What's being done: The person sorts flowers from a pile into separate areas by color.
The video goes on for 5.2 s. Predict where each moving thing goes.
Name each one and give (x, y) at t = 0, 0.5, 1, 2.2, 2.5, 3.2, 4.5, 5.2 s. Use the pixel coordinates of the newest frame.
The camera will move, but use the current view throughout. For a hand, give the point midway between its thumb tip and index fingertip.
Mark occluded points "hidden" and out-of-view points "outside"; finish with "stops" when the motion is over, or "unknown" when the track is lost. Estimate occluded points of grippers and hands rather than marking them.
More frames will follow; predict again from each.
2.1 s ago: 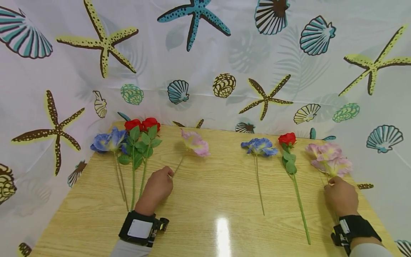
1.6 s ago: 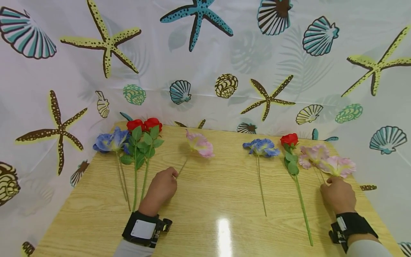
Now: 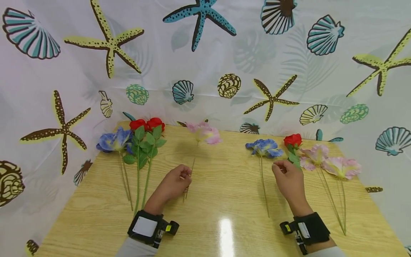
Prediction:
pink flower: (203, 136) (221, 139) (235, 145) (239, 145) (239, 147) (292, 142) (337, 160) (337, 159)
left hand: (193, 174) (211, 180) (221, 186) (223, 183) (214, 178) (171, 167) (159, 180) (162, 175)
right hand: (271, 162) (239, 164) (225, 167) (230, 168) (233, 169) (285, 162) (332, 172) (325, 168)

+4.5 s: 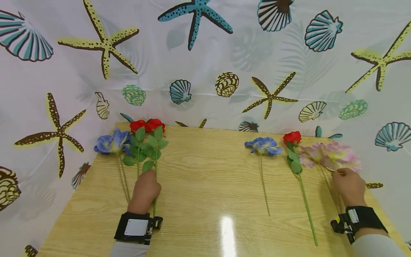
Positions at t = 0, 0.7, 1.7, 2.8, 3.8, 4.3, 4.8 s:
red rose: (155, 145) (158, 141) (196, 137) (229, 140) (241, 137) (265, 137) (289, 150)
left hand: (158, 181) (161, 176) (191, 171) (217, 182) (215, 179) (207, 179) (200, 180)
right hand: (332, 170) (325, 166) (270, 162) (220, 164) (232, 161) (257, 161) (286, 168)

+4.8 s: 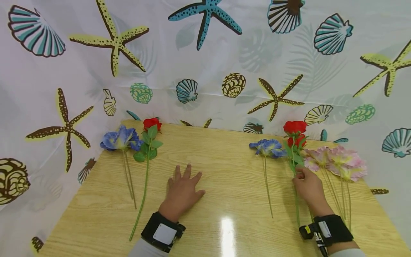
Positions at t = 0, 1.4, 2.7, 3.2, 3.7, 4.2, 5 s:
red rose: (295, 152) (289, 159) stops
red rose: (150, 144) (150, 144) (168, 141) (186, 135) (208, 130) (235, 141) (246, 140)
left hand: (204, 179) (179, 168) (168, 168) (189, 169) (209, 172) (223, 184) (230, 191)
right hand: (291, 170) (290, 174) (284, 174) (273, 172) (252, 163) (230, 163) (237, 162)

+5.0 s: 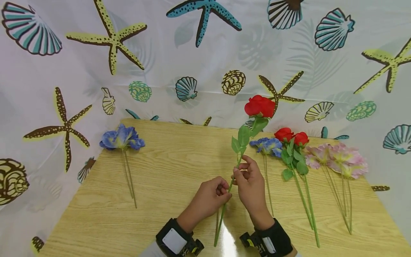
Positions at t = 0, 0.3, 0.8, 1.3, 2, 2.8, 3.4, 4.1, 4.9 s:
red rose: (246, 138) (249, 138) (272, 140) (303, 145) (301, 150) stops
blue flower: (117, 138) (117, 138) (117, 138) (117, 138) (117, 138) (117, 145) (143, 130) (176, 133) (224, 134)
left hand: (230, 189) (232, 187) (224, 182) (214, 176) (146, 177) (122, 190) (140, 174) (171, 179) (213, 182)
right hand: (237, 160) (241, 159) (270, 157) (303, 161) (302, 169) (308, 172) (299, 174) (264, 170) (234, 165)

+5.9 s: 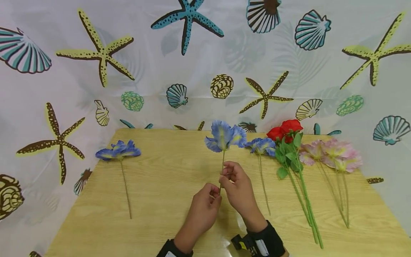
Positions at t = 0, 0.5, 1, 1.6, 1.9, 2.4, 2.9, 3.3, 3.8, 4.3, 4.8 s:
blue flower: (225, 138) (241, 137) (259, 139) stops
blue flower: (119, 152) (119, 152) (119, 152) (119, 152) (119, 153) (128, 150) (145, 146) (163, 143) (186, 136) (220, 144) (226, 145)
left hand: (221, 192) (215, 188) (171, 181) (141, 183) (138, 183) (137, 184) (150, 183) (165, 183) (188, 183) (214, 197) (220, 201)
right hand: (221, 168) (234, 164) (258, 160) (262, 159) (262, 161) (264, 160) (268, 161) (262, 162) (244, 168) (223, 172) (223, 173)

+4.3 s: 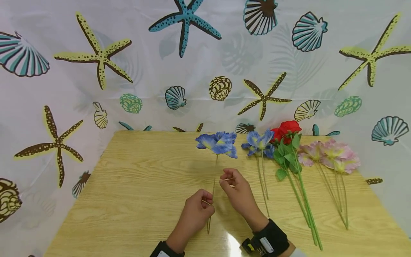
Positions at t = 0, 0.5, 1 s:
left hand: (213, 199) (219, 203) (221, 203)

